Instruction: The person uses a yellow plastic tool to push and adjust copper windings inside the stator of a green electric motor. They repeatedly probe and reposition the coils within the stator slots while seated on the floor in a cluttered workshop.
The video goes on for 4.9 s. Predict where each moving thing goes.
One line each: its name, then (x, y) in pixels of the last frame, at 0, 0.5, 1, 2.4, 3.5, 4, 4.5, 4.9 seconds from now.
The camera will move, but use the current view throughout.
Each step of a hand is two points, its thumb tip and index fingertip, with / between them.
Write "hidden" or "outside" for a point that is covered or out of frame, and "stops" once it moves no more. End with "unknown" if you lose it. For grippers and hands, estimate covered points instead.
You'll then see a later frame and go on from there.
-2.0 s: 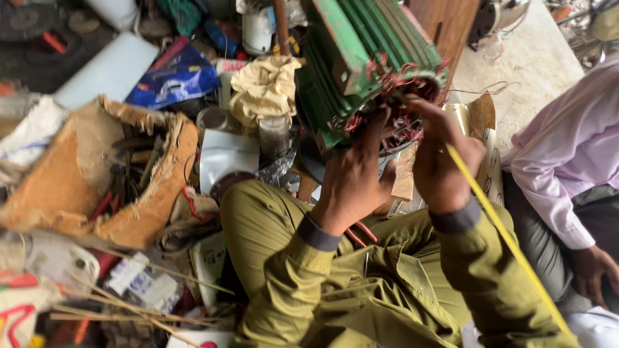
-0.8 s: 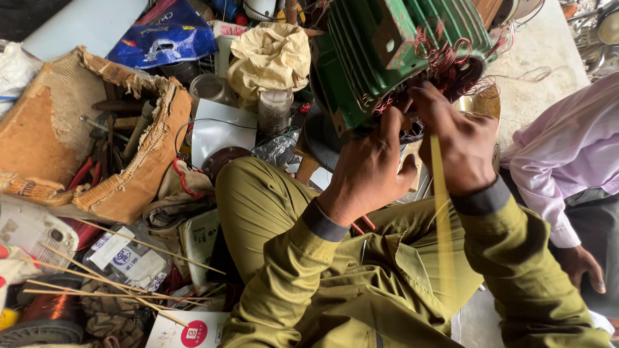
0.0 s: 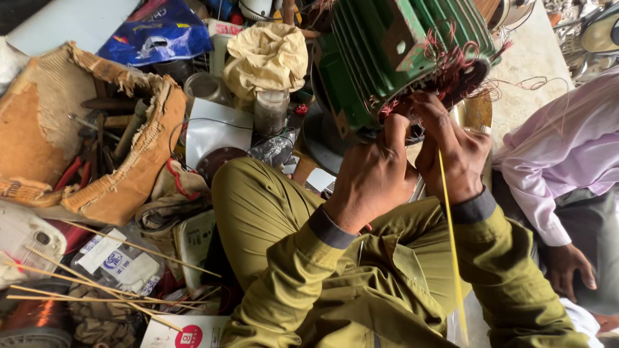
long yellow plastic strip tool: (450, 220) (500, 203) (530, 175) (498, 187) (509, 198) (440, 200) (506, 221) (476, 202)
left hand: (409, 159)/(404, 130) (410, 159)/(410, 112) (411, 154)/(415, 115) (402, 154)/(410, 98) (398, 157)/(404, 110) (403, 154)/(405, 125) (398, 152)/(407, 92) (399, 153)/(407, 107)
right hand: (428, 117)/(418, 105) (453, 118)/(440, 90) (431, 103)/(424, 89) (435, 105)/(426, 92) (452, 116)/(437, 96) (413, 103)/(409, 82) (432, 114)/(432, 90) (417, 106)/(411, 85)

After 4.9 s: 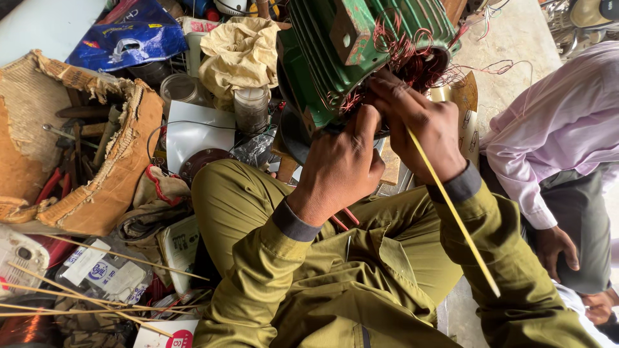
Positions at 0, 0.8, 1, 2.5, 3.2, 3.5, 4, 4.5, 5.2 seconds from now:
long yellow plastic strip tool: (445, 196) (427, 174) (440, 189) (388, 173) (503, 182) (490, 185) (469, 174) (500, 187) (457, 202)
left hand: (372, 149)/(376, 102) (363, 145)/(367, 104) (361, 146)/(365, 101) (364, 148)/(365, 118) (367, 152)/(370, 100) (366, 153)/(370, 109) (379, 152)/(382, 99) (366, 152)/(378, 103) (374, 152)/(381, 96)
right hand: (385, 101)/(377, 80) (381, 85)/(377, 69) (390, 96)/(376, 85) (386, 71)/(377, 56) (427, 101)/(408, 82) (428, 99)/(414, 87) (408, 95)/(398, 79) (427, 100)/(416, 91) (417, 112)/(405, 98)

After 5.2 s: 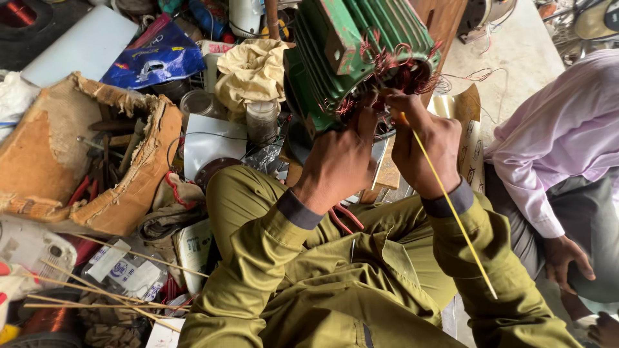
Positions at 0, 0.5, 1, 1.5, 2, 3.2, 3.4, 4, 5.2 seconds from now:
long yellow plastic strip tool: (443, 191) (468, 170) (423, 181) (390, 193) (484, 185) (529, 211) (536, 209) (413, 169) (401, 167)
left hand: (368, 149)/(371, 97) (362, 150)/(367, 89) (363, 151)/(369, 96) (361, 150)/(364, 100) (366, 148)/(365, 117) (367, 149)/(370, 114) (365, 147)/(368, 94) (432, 208)/(417, 205) (417, 235)/(386, 220)
right hand: (404, 110)/(391, 97) (400, 89)/(387, 78) (392, 102)/(377, 89) (397, 113)/(383, 92) (406, 109)/(397, 99) (466, 159)/(452, 156) (467, 193)/(452, 192) (410, 204)/(416, 213) (402, 205)/(411, 214)

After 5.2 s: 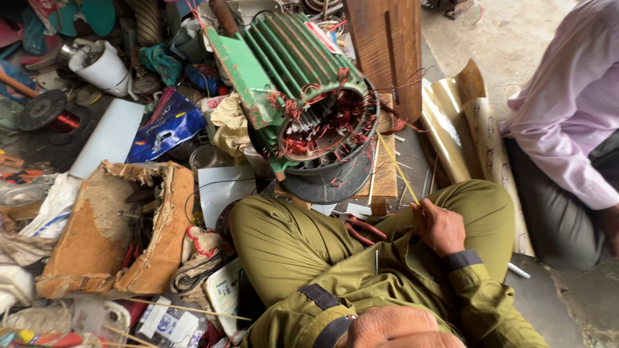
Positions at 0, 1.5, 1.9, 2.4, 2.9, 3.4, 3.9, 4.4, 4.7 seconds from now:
long yellow plastic strip tool: (399, 169) (496, 156) (491, 160) (481, 156) (480, 155) (474, 158) (464, 157) (484, 176) (499, 192)
green electric motor with copper windings: (295, 87) (295, 87) (295, 87) (308, 76) (304, 83) (304, 88) (310, 82) (316, 75) (325, 76)
left hand: (371, 248)/(339, 239) (269, 104)/(228, 65) (276, 99)/(253, 66) (279, 95)/(248, 65) (277, 133)/(259, 67) (271, 133)/(255, 73) unknown
right hand: (411, 206)/(424, 214) (440, 191)/(436, 194) (441, 194)/(438, 197) (433, 192)/(431, 195) (431, 196)/(430, 198) (428, 200)/(427, 202) (424, 202)/(422, 204) (440, 204)/(437, 200) (455, 195)/(451, 189)

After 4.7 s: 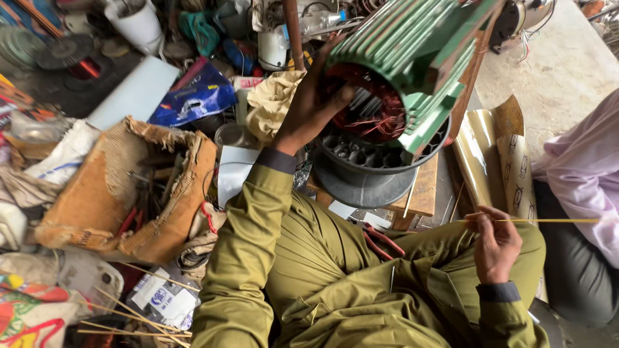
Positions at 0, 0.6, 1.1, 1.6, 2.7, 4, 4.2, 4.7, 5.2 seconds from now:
long yellow plastic strip tool: (532, 220) (502, 227) (502, 158) (514, 230) (476, 163) (485, 237) (480, 208) (464, 159) (460, 156)
green electric motor with copper windings: (401, 70) (391, 70) (384, 57) (378, 59) stops
left hand: (344, 97)/(337, 44) (346, 93)/(319, 54) (360, 107)/(324, 92) (398, 161)/(351, 113) (374, 165)/(365, 120) (365, 123)/(305, 101) (357, 110)/(292, 98) (373, 117)/(314, 95) (381, 117)/(311, 93)
right hand: (485, 215)/(481, 209) (482, 160)/(476, 141) (448, 68)/(442, 50) (489, 168)/(499, 160) (375, 110)/(372, 104) (392, 144)/(375, 121) (390, 123)/(381, 102) (378, 99)/(376, 100) (386, 104)/(381, 103)

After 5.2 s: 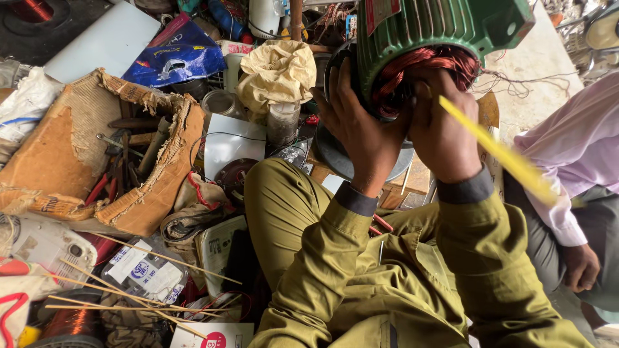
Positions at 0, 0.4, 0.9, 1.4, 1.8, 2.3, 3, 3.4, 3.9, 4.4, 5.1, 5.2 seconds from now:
long yellow plastic strip tool: (493, 145) (499, 171) (548, 147) (513, 135) (458, 157) (480, 168) (419, 182) (456, 179) (425, 196) (408, 195) stops
left hand: (411, 97)/(344, 60) (419, 101)/(353, 66) (420, 99)/(356, 67) (405, 95)/(353, 66) (407, 96)/(353, 67) (411, 101)/(354, 70) (403, 112)/(354, 70) (407, 114)/(355, 73) (399, 118)/(357, 73) (398, 121)/(354, 74) stops
right hand: (421, 84)/(415, 82) (421, 101)/(408, 90) (430, 104)/(424, 76) (411, 80)/(407, 72) (407, 92)/(398, 77) (417, 87)/(411, 66) (405, 109)/(399, 78) (412, 98)/(406, 79) (402, 107)/(398, 86) (407, 113)/(399, 78) (402, 103)/(395, 75) (405, 105)/(398, 76)

